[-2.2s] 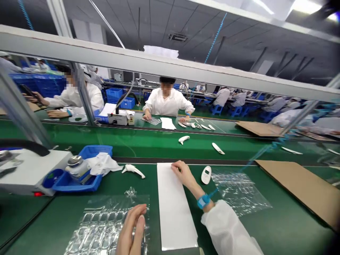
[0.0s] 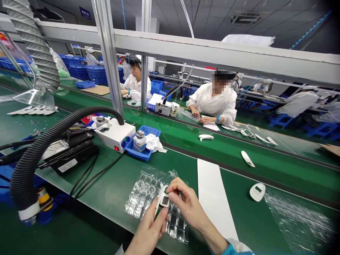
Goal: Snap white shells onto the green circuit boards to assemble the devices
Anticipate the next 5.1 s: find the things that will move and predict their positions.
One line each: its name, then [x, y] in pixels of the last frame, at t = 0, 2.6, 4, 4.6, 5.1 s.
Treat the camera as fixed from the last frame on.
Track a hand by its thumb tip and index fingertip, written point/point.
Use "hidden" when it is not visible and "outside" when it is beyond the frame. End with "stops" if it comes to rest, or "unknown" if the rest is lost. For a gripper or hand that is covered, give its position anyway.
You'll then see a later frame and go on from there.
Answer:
thermometer body with green circuit board: [162, 203] [138, 221] [130, 224] [109, 244] outside
white front shell with buttons: [248, 158] [153, 227] [146, 230] [128, 247] outside
left hand: [168, 205]/[169, 199] [152, 221]/[148, 227] [149, 224]/[144, 230] [137, 237]/[132, 241] [22, 236]/[45, 232]
right hand: [169, 191]/[169, 195] [176, 184]/[174, 190] [156, 205]/[157, 214] [134, 224]/[139, 224] [132, 239]/outside

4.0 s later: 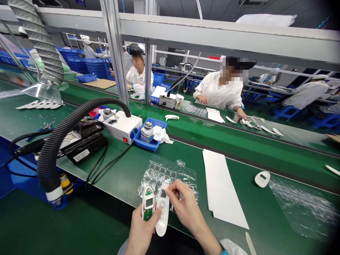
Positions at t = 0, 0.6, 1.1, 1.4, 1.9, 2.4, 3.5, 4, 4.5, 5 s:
thermometer body with green circuit board: [148, 204] [135, 215] [62, 225] [44, 243] [46, 242] [40, 240] outside outside outside [125, 241]
white front shell with buttons: [163, 209] [149, 222] [147, 252] outside outside outside outside outside outside [122, 250]
left hand: [164, 205]/[158, 211] [154, 215]/[149, 219] [50, 215]/[70, 212] [25, 236]/[56, 226] [30, 232]/[60, 228] [27, 228]/[59, 221] [75, 246]/[95, 236] [88, 248]/[104, 231] [97, 248]/[104, 235] [133, 229]/[130, 215]
right hand: [168, 189]/[170, 197] [151, 205]/[154, 205] [150, 217]/[140, 231] [84, 217]/[81, 239] [65, 212]/[64, 234] [61, 209]/[59, 228] [117, 243]/[106, 245] unknown

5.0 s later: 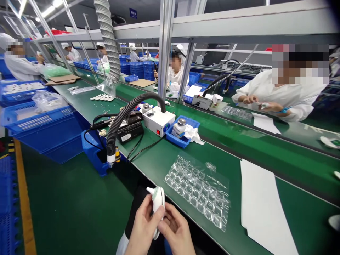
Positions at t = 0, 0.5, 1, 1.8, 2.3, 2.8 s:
thermometer body with green circuit board: [156, 209] [180, 224] [247, 244] [263, 211] [255, 224] [250, 225]
white front shell with buttons: [160, 210] [186, 227] [253, 250] [269, 215] [259, 225] [253, 225]
left hand: [163, 203]/[160, 193] [188, 225]/[187, 215] [259, 252]/[240, 239] [281, 209]/[274, 218] [253, 202]/[262, 228] [246, 202]/[261, 231]
right hand: [159, 222]/[159, 201] [198, 221]/[189, 207] [265, 244]/[248, 222] [320, 210]/[317, 216] [267, 213]/[270, 220] [262, 212]/[264, 219]

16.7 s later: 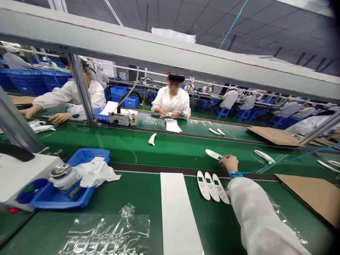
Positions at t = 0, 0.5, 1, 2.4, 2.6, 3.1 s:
white front shell with buttons: [215, 155] outside hidden hidden hidden hidden
right hand: [219, 153]/[220, 154] outside [116, 239]/[115, 248] outside outside outside

